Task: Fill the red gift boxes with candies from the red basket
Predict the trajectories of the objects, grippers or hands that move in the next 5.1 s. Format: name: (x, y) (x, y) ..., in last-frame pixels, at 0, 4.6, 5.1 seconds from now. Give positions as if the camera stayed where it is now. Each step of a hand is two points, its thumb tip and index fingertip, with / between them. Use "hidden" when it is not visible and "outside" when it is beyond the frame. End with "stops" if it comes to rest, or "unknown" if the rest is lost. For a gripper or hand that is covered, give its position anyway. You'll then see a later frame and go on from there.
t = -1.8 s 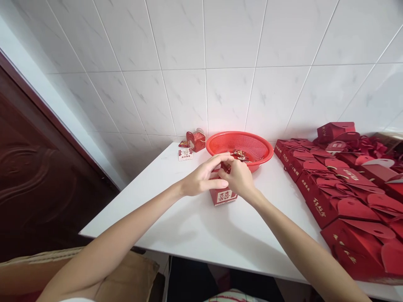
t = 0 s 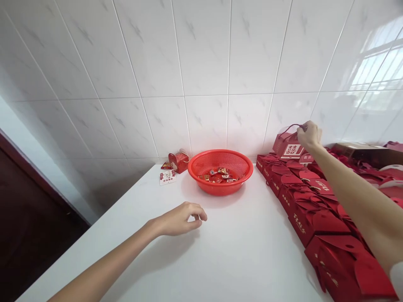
red gift box with white label and red cord handles: (290, 146) (281, 150) (281, 150)
right hand: (298, 129)/(300, 129) (214, 201)/(212, 201) (214, 200)/(212, 200)

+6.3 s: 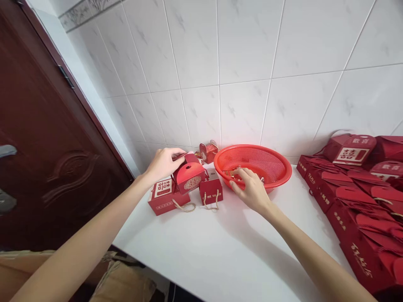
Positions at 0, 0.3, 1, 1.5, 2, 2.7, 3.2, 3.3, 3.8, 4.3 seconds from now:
red gift box with round emblem and red cords: (190, 174) (206, 185) (216, 187) (241, 220) (231, 215) (229, 215) (234, 221) (238, 223) (247, 214) (247, 214)
left hand: (189, 155)/(189, 158) (200, 161)/(201, 163) (204, 170)/(209, 160) (231, 186)/(245, 190) (224, 190)/(233, 191) (229, 197)/(221, 204) (219, 232)/(233, 189) (219, 231)/(234, 192) (233, 189)/(238, 178) (243, 188)/(249, 182)
right hand: (231, 181)/(231, 176) (222, 189)/(222, 169) (236, 175)/(229, 164) (240, 199)/(233, 186) (239, 229)/(227, 202) (237, 229)/(235, 216) (238, 215)/(244, 205) (246, 205)/(255, 206) (258, 173)/(260, 175) (255, 188)/(253, 187)

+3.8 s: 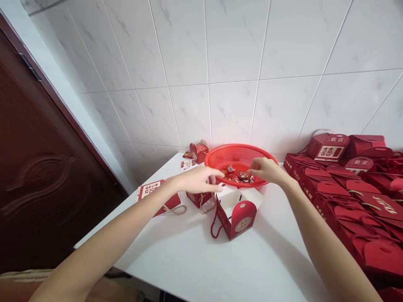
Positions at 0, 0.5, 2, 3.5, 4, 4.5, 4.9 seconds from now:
bunch of red and white wrapped candies: hidden hidden (250, 157) (252, 157) (249, 159) (245, 164) (247, 163)
red wrapped candies: hidden hidden (230, 158) (230, 165) (230, 163) (231, 165) (227, 166)
left hand: (224, 189)/(228, 179) (234, 188)/(239, 182) (234, 158)/(234, 154) (236, 165)/(234, 162) (236, 160)/(232, 160) (238, 162)/(237, 160) (228, 161)/(225, 152)
right hand: (248, 173)/(250, 174) (245, 187)/(243, 186) (250, 155)/(251, 153) (252, 153)/(253, 151) (249, 155)/(251, 154) (245, 160)/(247, 159) (245, 158)/(248, 156)

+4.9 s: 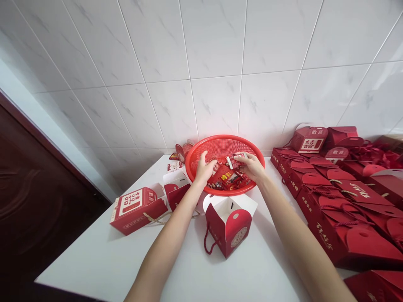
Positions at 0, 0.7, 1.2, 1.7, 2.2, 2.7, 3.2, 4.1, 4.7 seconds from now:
red gift box with round emblem and red cords: (228, 226) (228, 226) (228, 226) (228, 226) (227, 227) (223, 232) (222, 234) (227, 235) (231, 232)
bunch of red and white wrapped candies: (234, 162) (232, 163) (233, 163) (225, 192) (223, 212) (220, 234) hidden hidden hidden
red wrapped candies: (215, 166) (220, 163) (216, 163) (210, 187) (213, 209) (218, 236) hidden hidden hidden
left hand: (215, 161)/(212, 151) (228, 164)/(227, 158) (221, 166)/(224, 161) (211, 195)/(214, 201) (216, 210)/(221, 208) (208, 227)/(209, 213) (214, 222)/(220, 200) (219, 228)/(213, 215) (211, 204)/(211, 193)
right hand: (232, 157)/(235, 154) (233, 160)/(231, 154) (229, 166)/(225, 161) (229, 205)/(217, 201) (240, 206)/(238, 201) (237, 226)/(240, 209) (231, 254)/(222, 228) (218, 237)/(220, 204) (222, 229)/(233, 213)

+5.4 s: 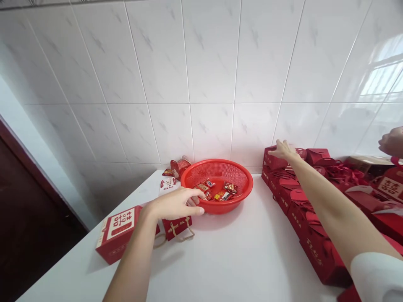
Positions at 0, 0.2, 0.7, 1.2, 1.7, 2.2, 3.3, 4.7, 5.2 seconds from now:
red gift box with gold lettering and beige rope: (177, 225) (177, 225) (177, 225) (177, 225) (177, 225) (187, 223) (218, 253) (207, 240) (207, 240)
left hand: (205, 212)/(206, 201) (205, 211)/(206, 201) (208, 214)/(210, 204) (209, 199)/(212, 197) (180, 199)/(181, 195) (188, 217)/(183, 217) (214, 256)/(213, 228) (211, 208)/(215, 200) (207, 202)/(213, 196)
right hand: (268, 152)/(275, 146) (268, 153)/(274, 150) (267, 155)/(271, 152) (247, 148)/(249, 141) (204, 191)/(202, 187) (221, 193)/(218, 190) (230, 241)/(224, 226) (229, 206)/(222, 194) (229, 200)/(221, 193)

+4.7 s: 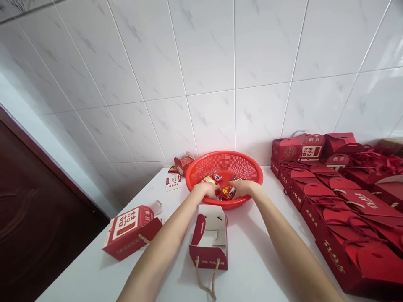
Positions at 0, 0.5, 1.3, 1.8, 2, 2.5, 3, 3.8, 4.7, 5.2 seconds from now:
red candy packets with white print: hidden hidden (230, 170) (231, 170) (230, 169) (232, 169) (232, 172) (224, 161) (225, 152) (228, 155)
small dark red wrapped candies: hidden hidden (211, 169) (213, 173) (213, 174) (214, 178) (213, 170) (212, 170) (210, 160) (207, 161)
left hand: (214, 205)/(219, 196) (210, 198)/(217, 192) (209, 173)/(211, 163) (221, 194)/(226, 190) (215, 199)/(222, 197) (216, 179)/(223, 174) (216, 173)/(217, 165) (219, 170)/(221, 167) (210, 161)/(216, 156) (214, 164)/(210, 157)
right hand: (233, 203)/(227, 189) (234, 196)/(225, 188) (231, 170)/(226, 165) (232, 168)/(229, 162) (232, 167)/(229, 161) (231, 167)/(230, 162) (228, 162)/(228, 160) (220, 163)/(223, 162) (222, 156)/(225, 156) (223, 155)/(228, 156)

